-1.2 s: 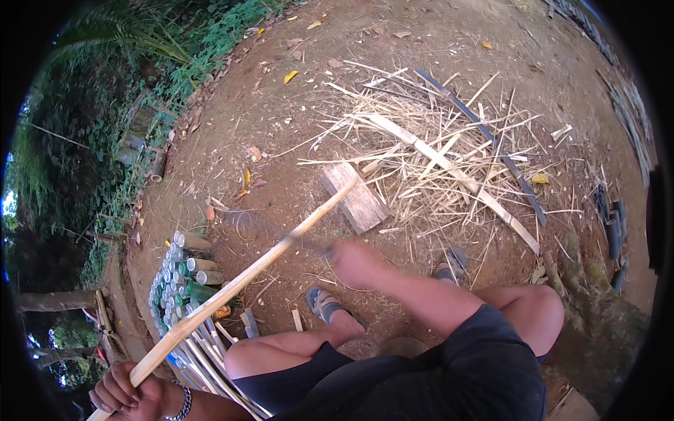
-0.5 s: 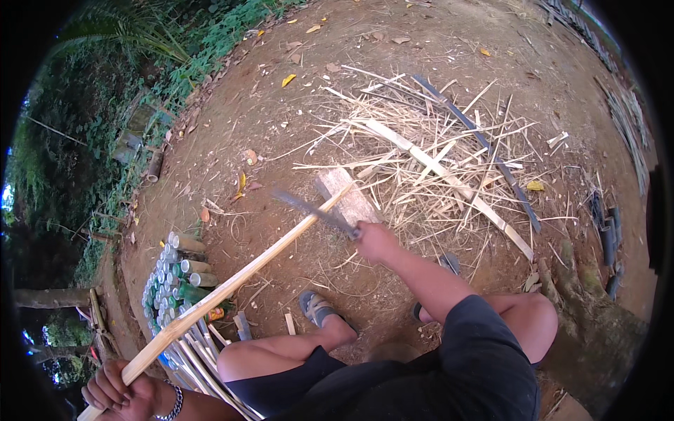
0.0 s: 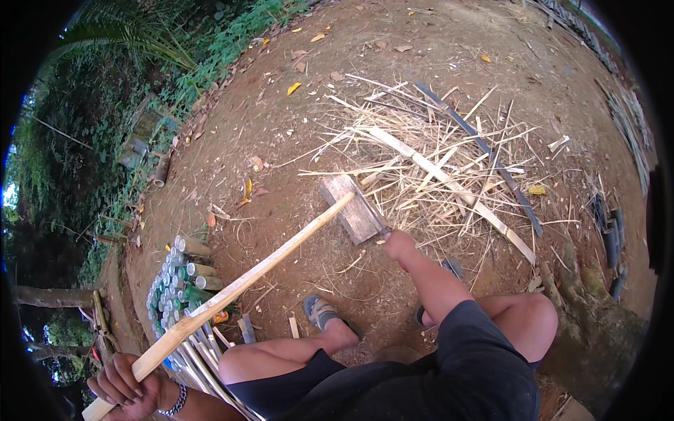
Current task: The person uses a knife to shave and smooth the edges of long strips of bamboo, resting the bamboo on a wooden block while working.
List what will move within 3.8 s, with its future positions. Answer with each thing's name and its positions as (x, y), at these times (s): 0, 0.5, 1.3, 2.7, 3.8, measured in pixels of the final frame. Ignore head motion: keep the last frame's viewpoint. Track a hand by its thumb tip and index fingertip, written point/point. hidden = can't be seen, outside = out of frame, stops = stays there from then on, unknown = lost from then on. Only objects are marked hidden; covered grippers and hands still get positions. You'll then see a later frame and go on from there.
long bamboo strip: (232, 292) (228, 300) (230, 284) (228, 286) (212, 289)
long knife with red handle: (372, 213) (336, 225) (369, 217) (313, 224) (373, 193)
left hand: outside/(114, 401) outside/(121, 409) (92, 408)/(102, 386) (113, 376)/(125, 360) (136, 348)/(141, 331)
right hand: (385, 242)/(388, 242) (350, 262)/(351, 258) (376, 244)/(379, 241) (351, 241)/(353, 238) (384, 223)/(388, 222)

